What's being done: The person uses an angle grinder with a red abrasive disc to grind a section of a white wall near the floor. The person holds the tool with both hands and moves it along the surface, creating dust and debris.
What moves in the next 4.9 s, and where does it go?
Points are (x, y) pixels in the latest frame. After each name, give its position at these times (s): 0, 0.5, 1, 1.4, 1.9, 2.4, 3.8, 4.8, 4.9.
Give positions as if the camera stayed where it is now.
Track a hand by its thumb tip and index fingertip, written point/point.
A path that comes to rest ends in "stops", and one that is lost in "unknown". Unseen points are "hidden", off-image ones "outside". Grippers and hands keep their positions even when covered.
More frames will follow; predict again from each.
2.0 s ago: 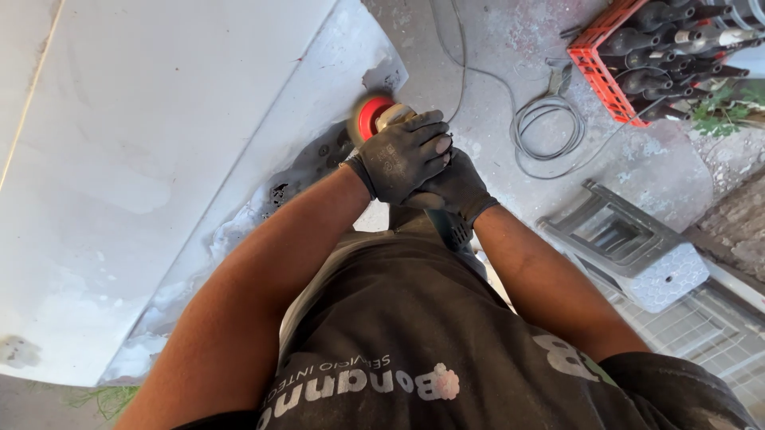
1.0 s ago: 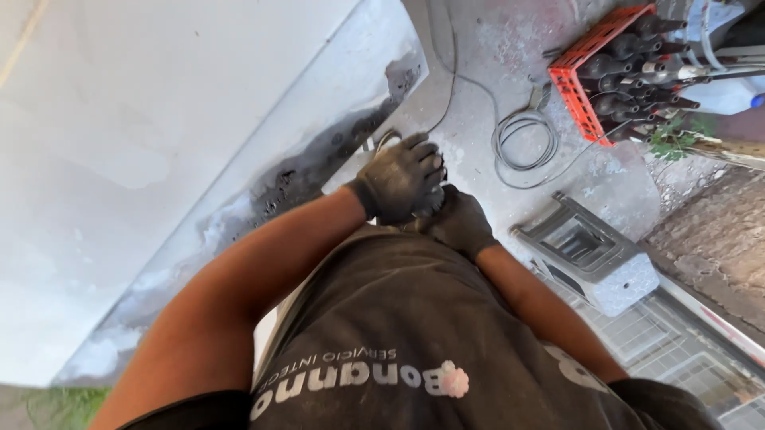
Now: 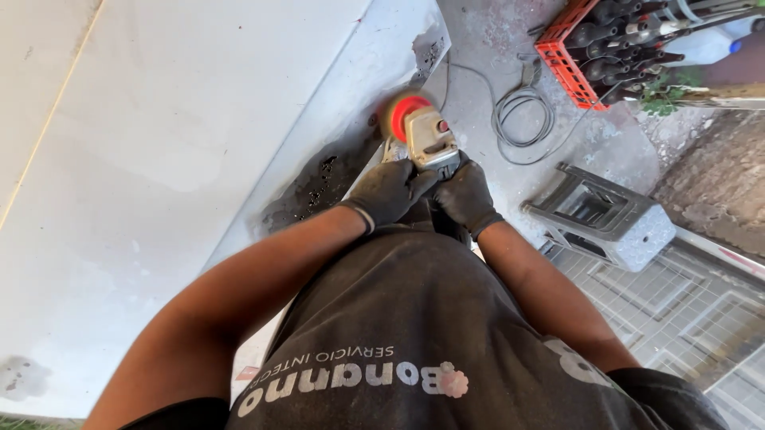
angle grinder with red brush wheel: (435, 158) (435, 154) (436, 158) (437, 155) (446, 125) (457, 118) (462, 106) stops
left hand: (433, 175)/(412, 180) (439, 174)/(418, 178) (435, 175)/(418, 181) (439, 169)/(419, 176) (449, 141)/(428, 150) (459, 135)/(439, 146) (458, 124)/(445, 134) (460, 115)/(446, 127) (458, 115)/(446, 126)
right hand: (421, 175)/(430, 161) (433, 178)/(435, 165) (433, 183)/(437, 172) (425, 172)/(436, 165) (438, 149)/(441, 144) (443, 145)/(448, 142) (441, 127)/(446, 128) (446, 123)/(453, 127) (448, 124)/(456, 128)

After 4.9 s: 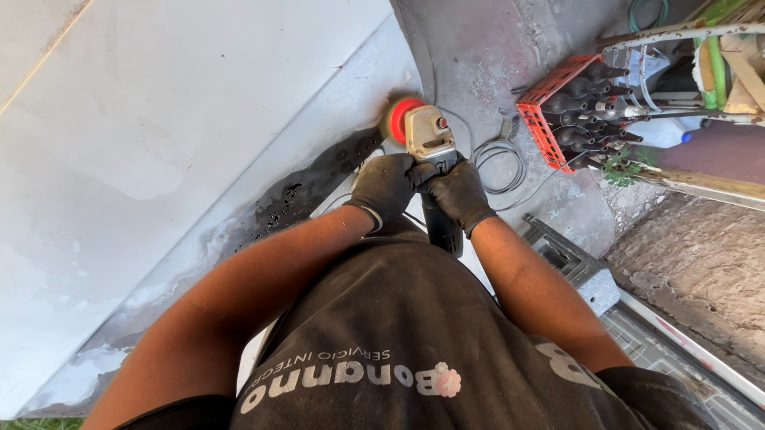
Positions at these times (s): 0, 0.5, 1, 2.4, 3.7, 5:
left hand: (426, 167)/(416, 174) (428, 160)/(417, 167) (428, 160)/(416, 167) (425, 153)/(415, 162) (426, 152)/(413, 159) (421, 155)/(404, 161)
right hand: (418, 172)/(425, 176) (418, 164)/(425, 168) (417, 165)/(422, 169) (417, 160)/(421, 167) (423, 165)/(423, 164) (414, 167)/(420, 157)

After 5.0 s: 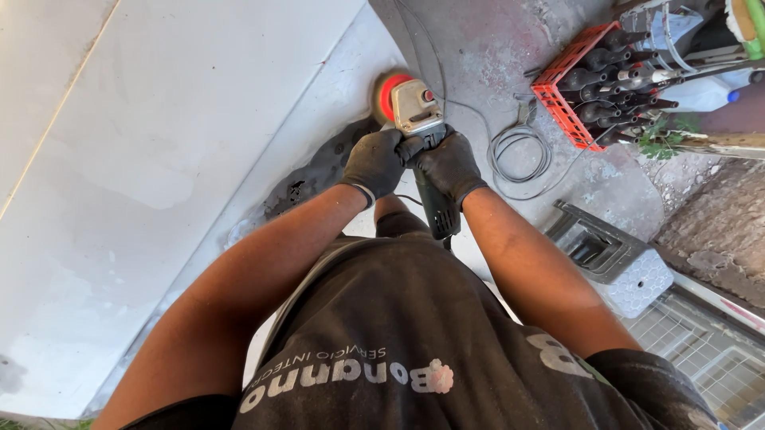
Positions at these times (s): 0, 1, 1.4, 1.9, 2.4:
angle grinder with red brush wheel: (423, 129) (420, 188) (491, 201) (562, 179) (551, 187)
left hand: (418, 139)/(405, 148) (419, 204)/(404, 205) (444, 256)/(436, 234) (540, 269)/(528, 232) (580, 241)/(554, 204)
right hand: (413, 152)/(420, 142) (409, 220)/(419, 204) (451, 220)/(461, 211) (516, 241)/(532, 210) (522, 269)/(535, 220)

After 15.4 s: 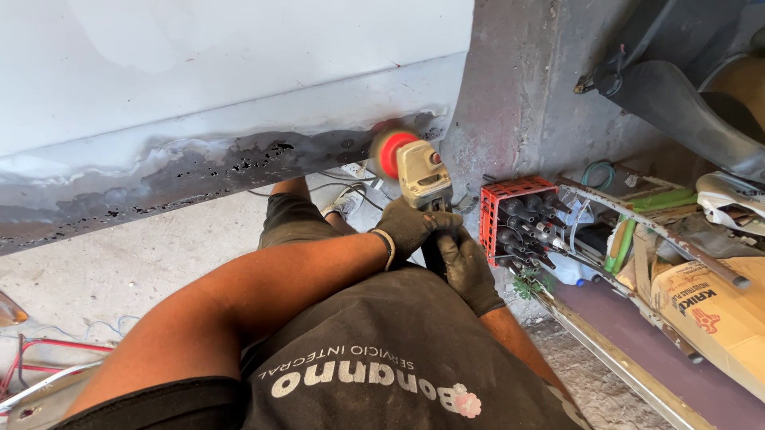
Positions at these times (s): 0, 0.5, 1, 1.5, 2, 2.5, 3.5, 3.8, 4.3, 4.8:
angle grinder with red brush wheel: (427, 188) (426, 186) (440, 168) (448, 186) (457, 186) (462, 180) stops
right hand: (439, 237)/(442, 230) (433, 246)/(438, 230) (421, 230)/(440, 217) (436, 253)/(448, 247) (450, 250)/(461, 235) (446, 240)/(456, 229) (444, 242)/(456, 235) (439, 242)/(451, 237) (435, 241)/(445, 233) (435, 236)/(449, 228)

